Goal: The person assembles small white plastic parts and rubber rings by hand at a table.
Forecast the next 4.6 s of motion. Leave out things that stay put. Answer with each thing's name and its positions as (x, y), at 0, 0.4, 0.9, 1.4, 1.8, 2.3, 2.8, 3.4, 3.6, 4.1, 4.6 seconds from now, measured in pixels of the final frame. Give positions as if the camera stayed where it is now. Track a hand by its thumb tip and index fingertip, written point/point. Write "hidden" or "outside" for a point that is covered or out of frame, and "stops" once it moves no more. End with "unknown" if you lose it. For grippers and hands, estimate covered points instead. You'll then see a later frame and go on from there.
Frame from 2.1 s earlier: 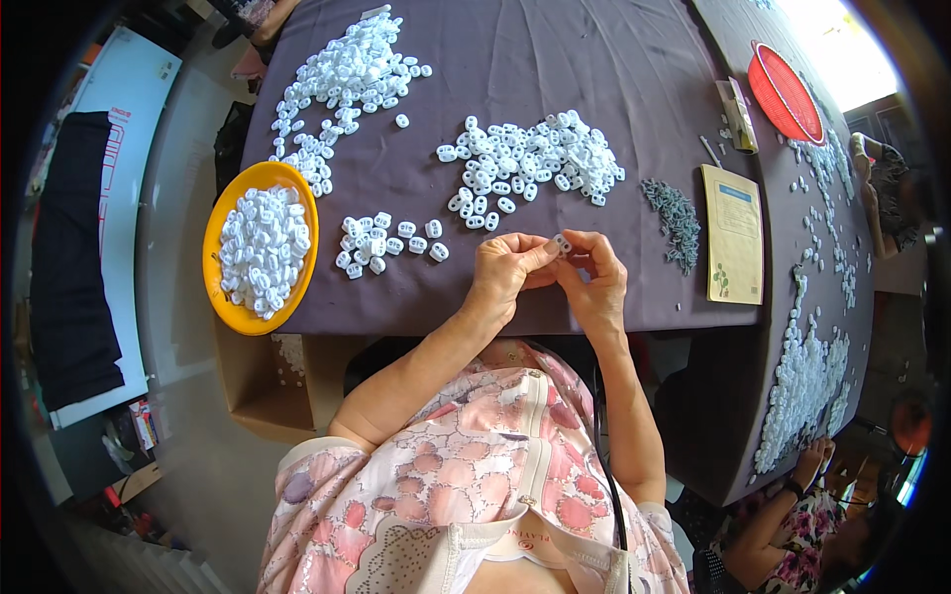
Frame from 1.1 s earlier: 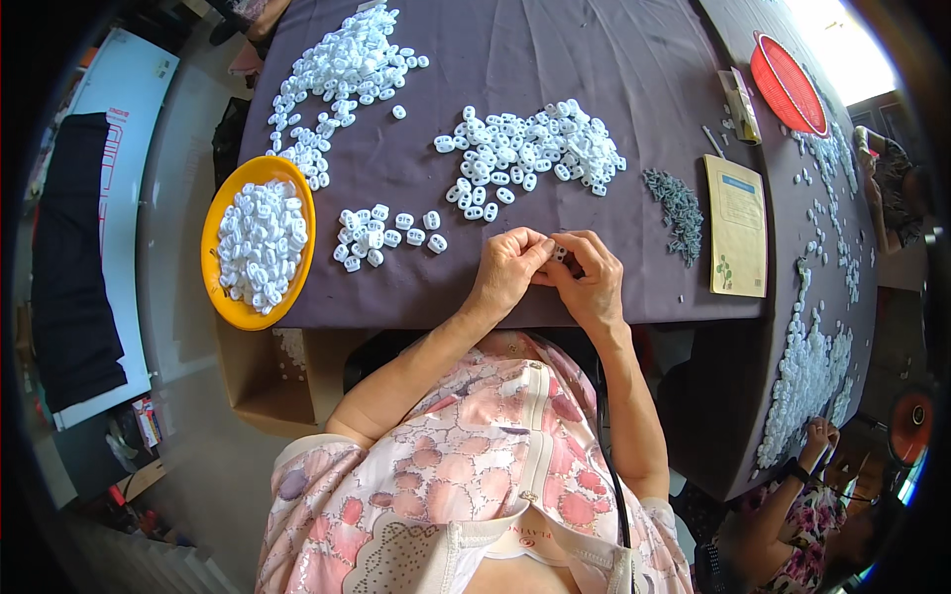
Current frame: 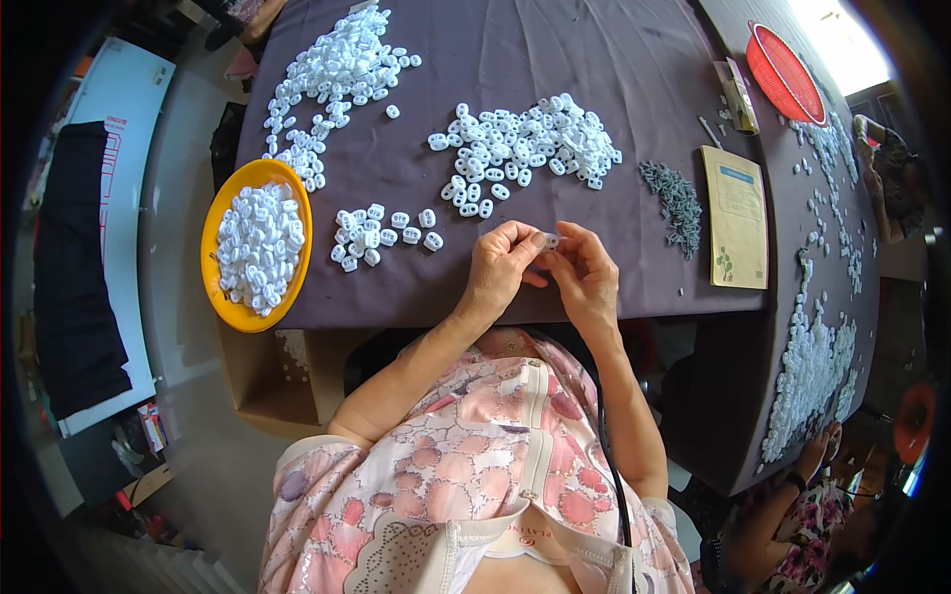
white oval plastic casing: (551, 241) (551, 241) (549, 248) (549, 255) (550, 252) (549, 254) (547, 252) (503, 261) (473, 254) (432, 236) (430, 236)
left hand: (541, 233)/(548, 240) (544, 235)/(548, 243) (540, 236)/(543, 247) (540, 242)/(544, 253) (543, 243)/(548, 252) (541, 244)/(546, 253) (538, 241)/(544, 252) (498, 256)/(497, 265) (470, 254)/(461, 261) (431, 235)/(421, 241) (451, 219)/(441, 205)
right hand: (550, 255)/(558, 231) (551, 254)/(558, 231) (543, 257)/(548, 234) (550, 262)/(546, 240) (549, 260)/(546, 239) (550, 260)/(546, 241) (548, 257)/(546, 238) (626, 236)/(624, 231) (656, 195)/(655, 191) (647, 196)/(647, 191) (645, 203)/(643, 197)

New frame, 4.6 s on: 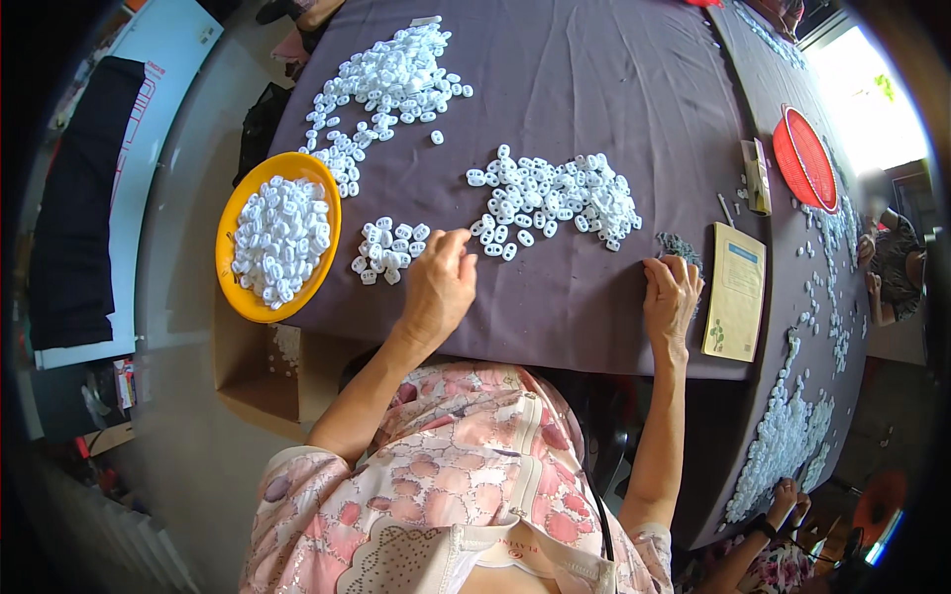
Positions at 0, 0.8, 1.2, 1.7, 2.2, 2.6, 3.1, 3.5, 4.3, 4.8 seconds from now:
small white plastic insert: hidden hidden hidden hidden hidden hidden (596, 295) (584, 293) (580, 280) (575, 287)
left hand: (474, 255)/(468, 241) (583, 249)/(585, 239) (608, 255)/(607, 254) (625, 276)/(627, 274) (628, 271)/(620, 275) (624, 265)/(617, 276) (598, 276)/(597, 287) (585, 292)/(586, 288) (576, 285)/(576, 285) (571, 279)/(572, 287)
right hand: (654, 270)/(653, 264) (654, 273)/(655, 270) (653, 284)/(656, 275) (638, 283)/(643, 268) (636, 281)/(646, 270) (657, 278)/(660, 267) (604, 288)/(603, 282) (601, 291)/(600, 287) (586, 290)/(589, 282) (589, 287)/(585, 281)

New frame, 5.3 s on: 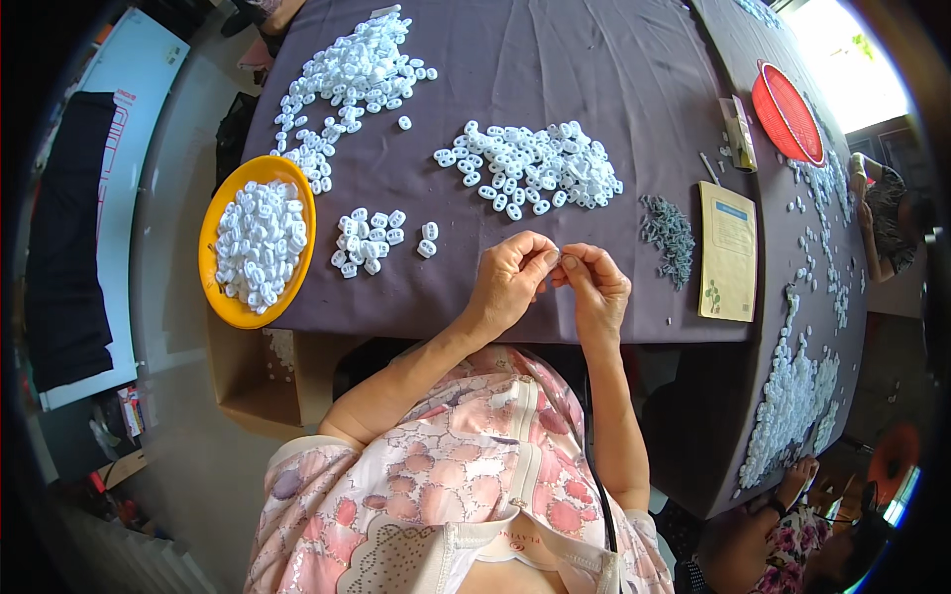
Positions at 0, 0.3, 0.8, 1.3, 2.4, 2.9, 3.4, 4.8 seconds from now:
white oval plastic casing: (541, 206) (541, 206) (541, 206) (541, 206) (561, 219) (563, 236) (553, 242) (554, 256)
small white plastic insert: (557, 255) (554, 255) (551, 255) hidden (533, 248) (549, 250) hidden hidden
left hand: (554, 251)/(556, 259) (554, 254)/(557, 259) (543, 247)/(551, 254) (535, 249)/(541, 255) (529, 245)/(533, 251) (547, 243)/(549, 247) (548, 244)/(551, 250) (547, 245)/(552, 257)
right hand: (566, 257)/(563, 252) (564, 256)/(560, 257) (559, 253)/(556, 245) (544, 251)/(540, 250) (577, 228)/(570, 213) (570, 240)/(567, 227) (558, 246)/(557, 232) (549, 261)/(552, 240)

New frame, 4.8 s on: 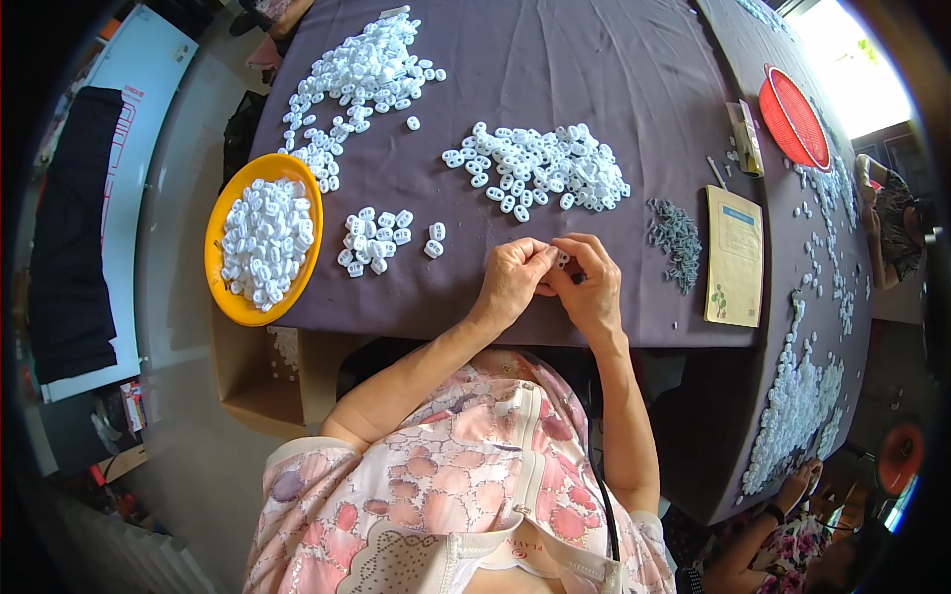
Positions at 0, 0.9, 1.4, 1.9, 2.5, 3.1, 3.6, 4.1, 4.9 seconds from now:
white oval plastic casing: (562, 258) (556, 262) (559, 257) (556, 257) (450, 251) (440, 247) (430, 243) stops
left hand: (554, 246)/(560, 259) (549, 253)/(550, 266) (549, 249)/(556, 257) (548, 248)/(555, 257) (448, 247)/(438, 257) (463, 234)/(457, 222) (582, 207)/(578, 200) (586, 212)/(585, 211) (576, 258)/(577, 261)
right hand: (556, 263)/(559, 241) (555, 266)/(555, 251) (657, 243)/(657, 239) (652, 239)/(654, 238) (626, 246)/(625, 236) (625, 251)/(627, 247) (620, 252)/(624, 252) (621, 251)/(626, 251) (590, 259)/(593, 256)

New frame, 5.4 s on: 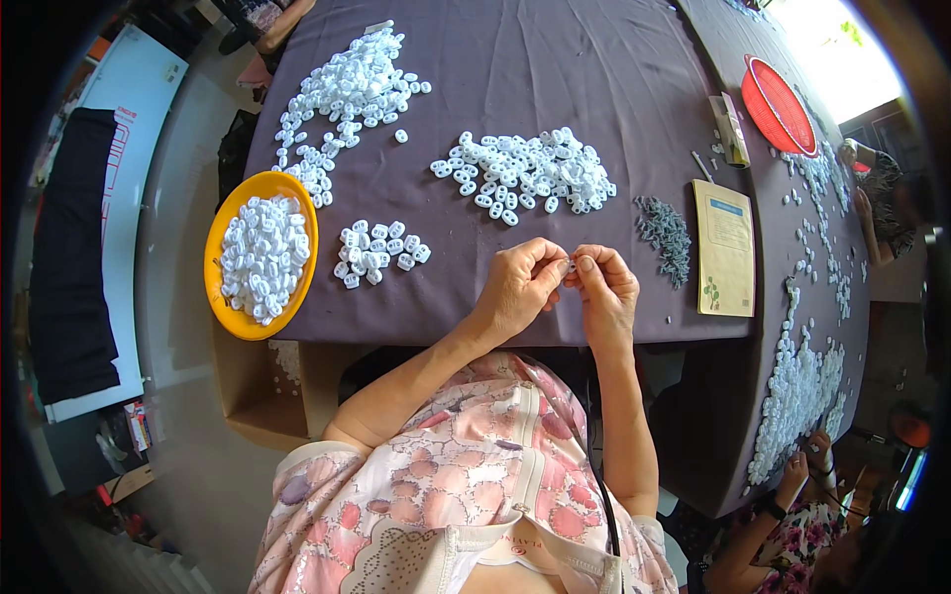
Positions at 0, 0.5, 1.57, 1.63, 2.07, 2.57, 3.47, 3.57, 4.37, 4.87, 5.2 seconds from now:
white oval plastic casing: (551, 203) (551, 203) (551, 203) (551, 203) (551, 203) (551, 203) (551, 203) (551, 203) (557, 221) (570, 242) (569, 248)
small white plastic insert: (572, 267) (573, 268) (572, 267) (572, 267) (570, 268) hidden hidden hidden (528, 259) (539, 266) (548, 270)
small grey ring: hidden hidden hidden hidden hidden hidden hidden hidden (533, 250) (544, 257) (552, 264)
left hand: (565, 261)/(567, 267) (567, 263)/(569, 268) (566, 263)/(566, 267) (566, 263)/(566, 267) (566, 263)/(567, 269) (564, 255)/(566, 265) (544, 253)/(548, 259) (537, 253)/(541, 259) (525, 254)/(526, 260) (536, 260)/(537, 266) (546, 263)/(546, 267)
right hand: (584, 258)/(579, 254) (584, 257)/(580, 256) (586, 259)/(580, 254) (586, 259)/(580, 254) (584, 259)/(578, 257) (577, 257)/(571, 258) (555, 253)/(550, 253) (551, 251)/(546, 251) (563, 229)/(564, 218) (582, 247)/(584, 241) (579, 247)/(575, 242)

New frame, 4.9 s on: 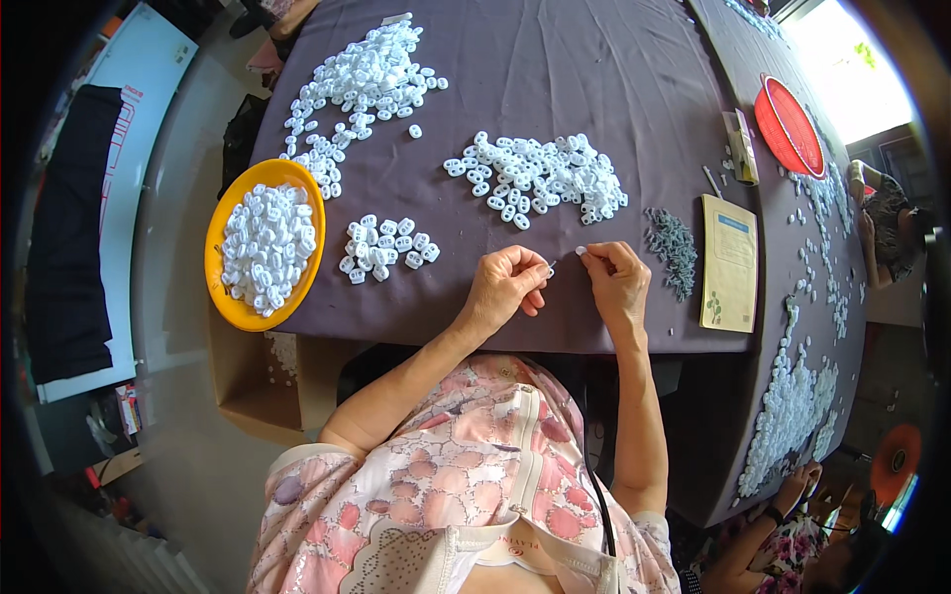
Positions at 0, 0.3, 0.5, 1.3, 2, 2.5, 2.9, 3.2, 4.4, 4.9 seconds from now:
white oval plastic casing: (581, 249) (580, 255) (572, 261) (562, 265) (567, 269) (568, 276) (563, 274) (560, 273) (534, 279) (470, 277)
left hand: (546, 266)/(546, 272) (556, 269)/(555, 273) (555, 270)/(556, 272) (557, 263)/(560, 267) (563, 261)/(566, 267) (560, 263)/(564, 273) (554, 262)/(558, 271) (553, 264)/(554, 273) (532, 271)/(529, 281) (471, 272)/(459, 276)
right hand: (591, 255)/(594, 249) (590, 255)/(585, 250) (581, 261)/(576, 254) (566, 270)/(567, 257) (556, 279)/(566, 260) (557, 278)/(564, 257) (555, 278)/(557, 259) (556, 278)/(556, 260) (619, 280)/(622, 271) (651, 230)/(654, 231)

